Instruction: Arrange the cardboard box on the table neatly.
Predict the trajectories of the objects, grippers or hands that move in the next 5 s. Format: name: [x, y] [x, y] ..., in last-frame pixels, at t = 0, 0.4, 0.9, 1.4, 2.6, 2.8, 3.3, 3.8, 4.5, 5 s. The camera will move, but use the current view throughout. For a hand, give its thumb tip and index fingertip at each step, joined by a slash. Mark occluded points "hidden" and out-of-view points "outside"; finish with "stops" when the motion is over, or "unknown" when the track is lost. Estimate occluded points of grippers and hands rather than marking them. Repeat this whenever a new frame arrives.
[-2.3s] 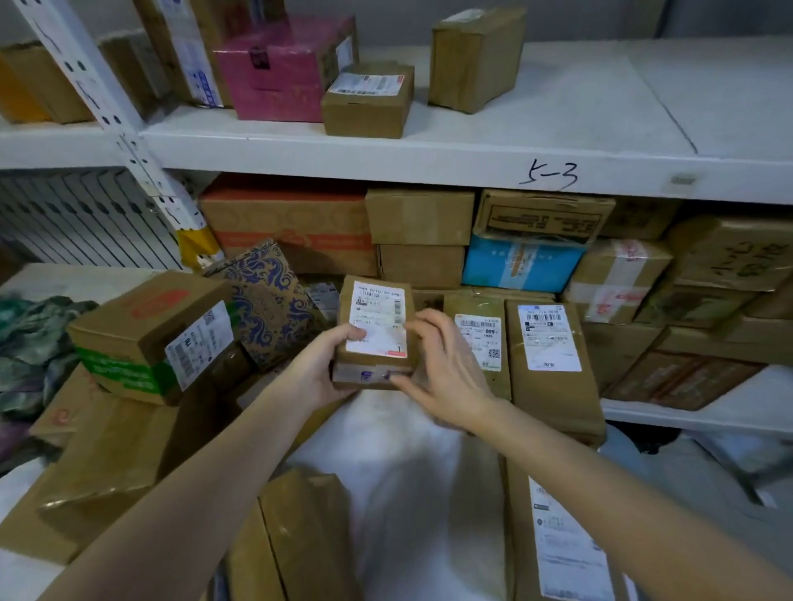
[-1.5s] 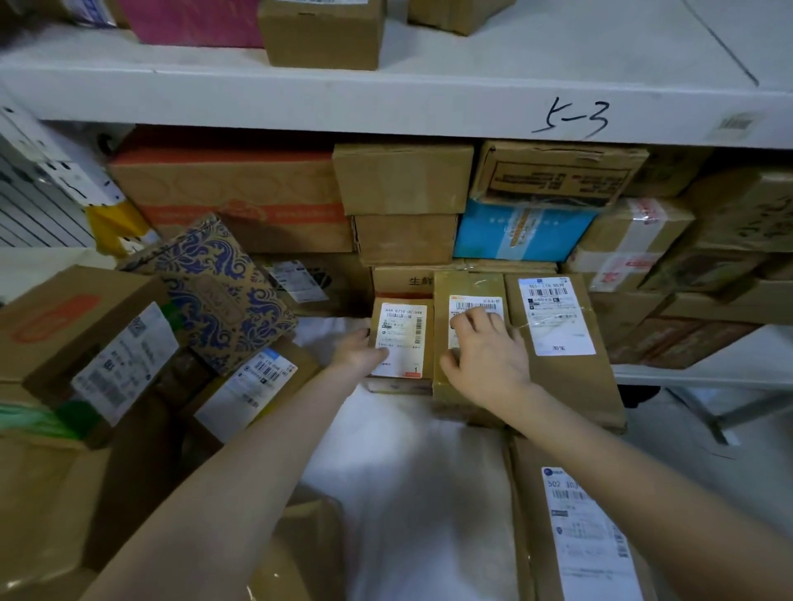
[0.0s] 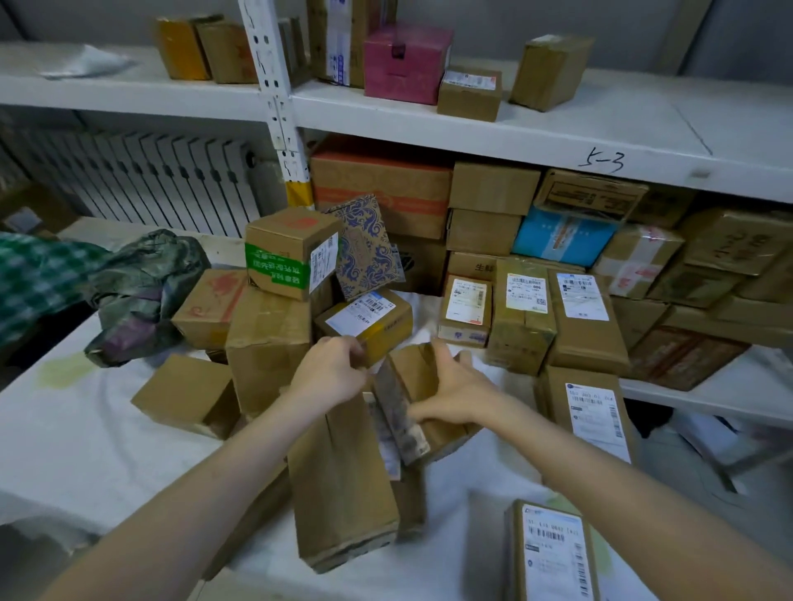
brown box with barcode and QR label: [424, 403] [452, 332] [469, 345] [444, 258] [399, 362] [398, 362] [403, 362] [407, 314] [425, 305] [436, 316]
box with green tape: [294, 252] [294, 252] [294, 252] [294, 252] [294, 252] [294, 252] [327, 212] [510, 277] [511, 414] [515, 399]
left hand: [362, 365]/[363, 349] [464, 330]/[419, 325] [448, 326]/[452, 313] [452, 259]/[426, 267] [393, 365]/[416, 337] [390, 367]/[415, 330] [388, 397]/[417, 319] [433, 329]/[387, 298] [453, 299]/[395, 299] [454, 317]/[401, 303]
right hand: [406, 415]/[424, 336] [473, 333]/[458, 323] [475, 326]/[451, 295] [447, 258]/[440, 274] [357, 234]/[352, 191] [339, 257]/[278, 199] [338, 225]/[340, 166] [514, 257]/[511, 250] [501, 399]/[494, 395] [497, 412]/[473, 370]

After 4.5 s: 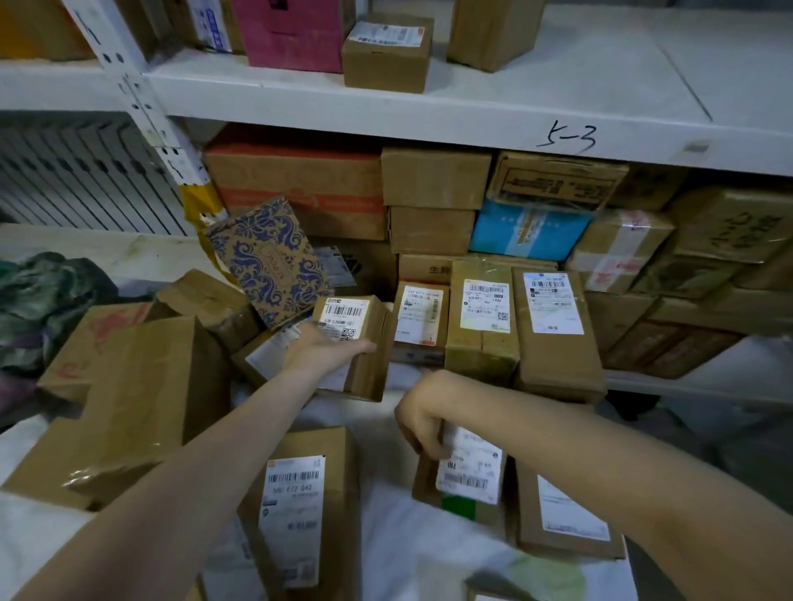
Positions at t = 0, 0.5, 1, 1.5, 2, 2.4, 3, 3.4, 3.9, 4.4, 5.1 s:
brown box with barcode and QR label: [348, 346] [365, 354] [382, 377] [365, 370] [320, 350] [334, 349] [370, 371] [397, 384] [414, 395] stops
box with green tape: [463, 468] [467, 449] [468, 450] [464, 460] [439, 442] [436, 409] [468, 432] [470, 431] [478, 433] stops
left hand: [382, 338]/[323, 329] [390, 354]/[330, 333] [411, 377]/[343, 357] [390, 367]/[326, 353] [347, 343]/[277, 343] [364, 347]/[296, 352] [398, 372]/[328, 358] [426, 383]/[361, 371] [399, 404]/[390, 382] [272, 298]/[251, 285] [211, 217]/[244, 232]
right hand: [449, 455]/[444, 444] [444, 472]/[419, 413] [464, 496]/[426, 411] [460, 475]/[452, 386] [442, 418]/[453, 388] [442, 428]/[445, 431] [451, 448]/[464, 444] [451, 404]/[465, 393] [440, 414]/[422, 396] [333, 312]/[331, 291] [334, 224]/[314, 226]

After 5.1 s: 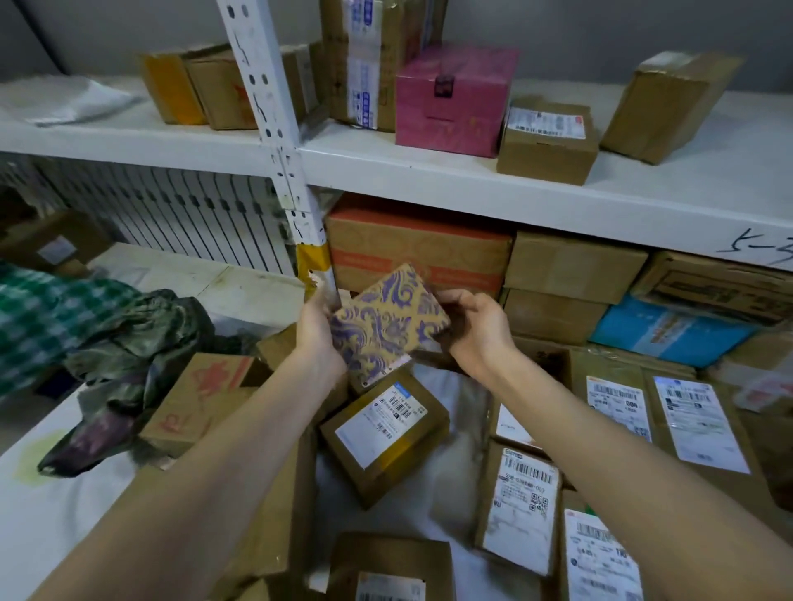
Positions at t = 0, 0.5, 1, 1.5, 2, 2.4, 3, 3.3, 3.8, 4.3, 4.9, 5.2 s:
box with blue ornamental pattern: [389, 325] [446, 348] [475, 417] [472, 307] [515, 343] [578, 359] [544, 378] [465, 386] [440, 439] [531, 468] outside outside
box with yellow tape: [384, 431] [384, 431] [384, 431] [384, 431] [406, 437] [454, 390] [449, 389] hidden hidden hidden [461, 402] [461, 402]
left hand: [337, 287]/[363, 302] [380, 337]/[373, 316] [451, 396]/[438, 330] [426, 312]/[425, 324] [427, 449]/[381, 375] [478, 382]/[414, 369] [439, 354]/[431, 365] [456, 378]/[454, 378] [411, 444]/[431, 420] [507, 441]/[496, 438] outside outside
right hand: [459, 305]/[440, 307] [463, 346]/[473, 331] [495, 416]/[449, 343] [479, 324]/[467, 322] [536, 347]/[542, 334] [603, 363]/[594, 359] [570, 383]/[554, 382] [488, 402]/[479, 390] [471, 458]/[478, 419] [563, 470]/[542, 466] outside outside

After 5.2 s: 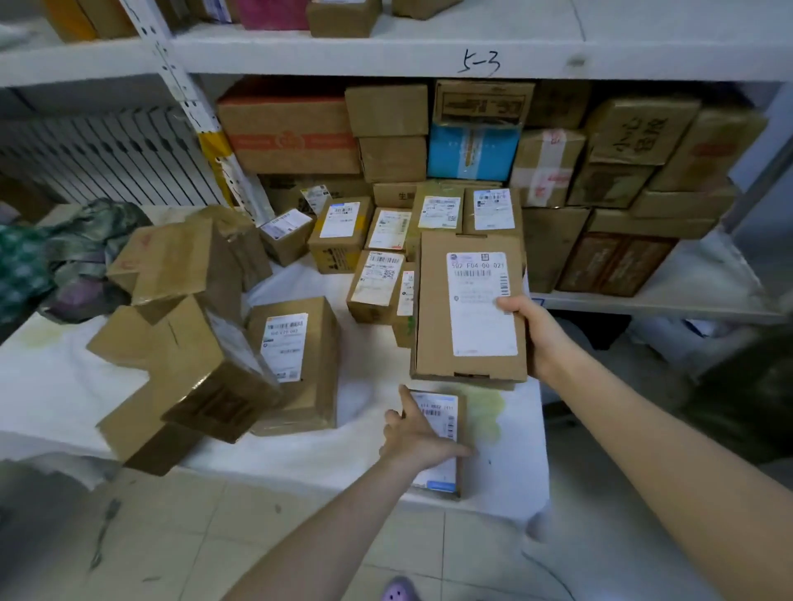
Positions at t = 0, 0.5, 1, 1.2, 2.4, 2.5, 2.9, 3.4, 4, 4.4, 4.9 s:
box with blue ornamental pattern: [471, 307] [504, 433] [479, 451] [483, 439] stops
flat box with blue-striped label: [434, 440] [365, 385] [362, 385] [367, 384] [390, 381] [408, 376] [413, 380] [433, 365] stops
long taped box with blue-marked label: [186, 266] [186, 266] [186, 266] [186, 266] [186, 266] [186, 266] [186, 266] [186, 266] [206, 281] [218, 239] [276, 180]
left hand: [470, 451]/[403, 390] [415, 389]/[330, 356] [408, 395]/[328, 355] [411, 396]/[338, 349] [426, 400]/[371, 336] [438, 384]/[394, 337] [399, 366]/[387, 339] [295, 253]/[297, 247] [152, 215]/[152, 241] [122, 176]/[164, 198] [203, 157]/[245, 176]
right hand: [493, 306]/[479, 300] [522, 426]/[504, 408] [488, 421]/[491, 417] [496, 389]/[489, 386] [411, 328]/[404, 311] [429, 323]/[419, 309] [432, 345]/[419, 341] [379, 293]/[372, 290] [168, 245]/[218, 230] [170, 212]/[243, 187] [316, 203]/[289, 201]

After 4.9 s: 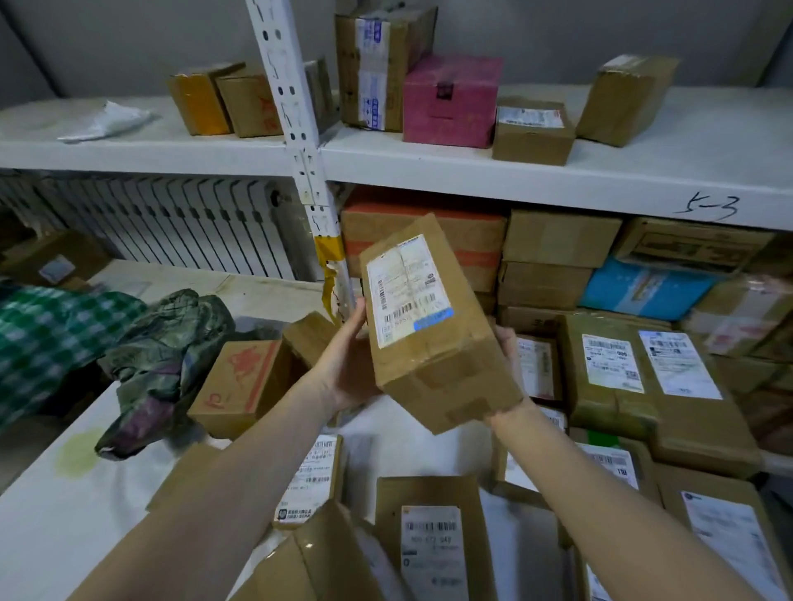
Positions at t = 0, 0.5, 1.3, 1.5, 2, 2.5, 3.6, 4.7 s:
long taped box with blue-marked label: [436, 322] [454, 372] [438, 373] [456, 385] [484, 295] [503, 313] [403, 295] [401, 325]
small brown box with white label: [394, 352] [394, 352] [394, 352] [394, 352] [394, 352] [395, 351] [275, 336] [257, 350]
left hand: [362, 298]/[409, 322] [407, 307]/[417, 324] [413, 394]/[406, 326] [422, 400]/[448, 319] [407, 285]/[375, 277] [409, 354]/[373, 322] [303, 342]/[252, 302] [394, 342]/[398, 321]
right hand: [497, 364]/[460, 358] [485, 300]/[450, 333] [461, 345]/[488, 256] [471, 413]/[423, 305] [503, 313]/[502, 290] [523, 329]/[507, 335] [423, 291]/[413, 303] [415, 371]/[407, 338]

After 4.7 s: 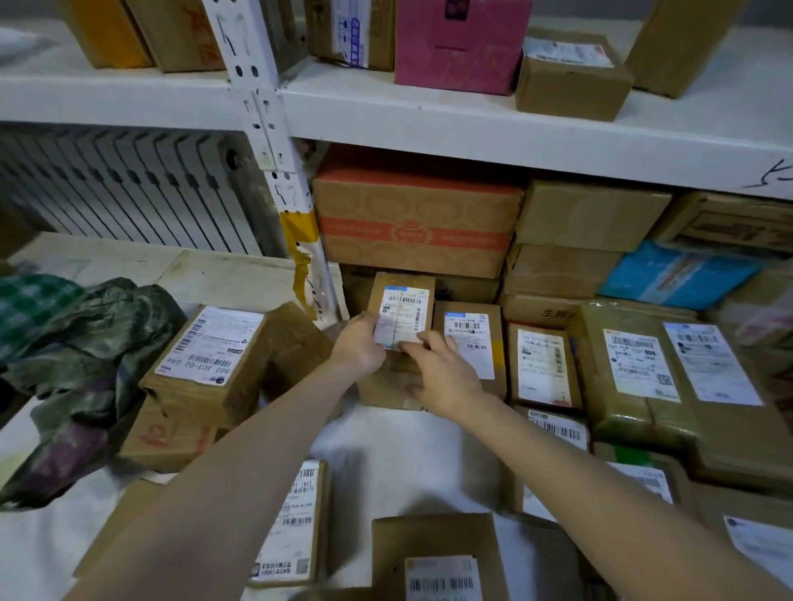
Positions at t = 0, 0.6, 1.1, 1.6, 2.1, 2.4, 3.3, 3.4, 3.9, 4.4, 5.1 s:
small brown box with white label: [208, 363] [224, 355] [216, 330] [305, 390] hidden hidden [314, 424] stops
squarish box wrapped in clear tape: [295, 351] [288, 374] [312, 398] [448, 359] [419, 355] [421, 376] [475, 420] [439, 365] [406, 347] [345, 343] [280, 303]
left hand: [383, 345]/[386, 317] [267, 339]/[240, 300] [242, 355]/[189, 312] [339, 418]/[284, 386] [353, 295]/[402, 328] [415, 359]/[393, 350] [431, 409]/[424, 379] [386, 361]/[390, 356] [360, 389]/[353, 371] [305, 343]/[294, 351] [259, 288]/[254, 300]
right hand: [411, 381]/[400, 339] [273, 405]/[311, 334] [312, 367]/[339, 331] [519, 334]/[512, 338] [437, 419]/[442, 347] [403, 476]/[403, 392] [507, 369]/[506, 346] [523, 334]/[513, 324] [444, 372]/[436, 366] [382, 347]/[382, 355] [304, 290]/[315, 307]

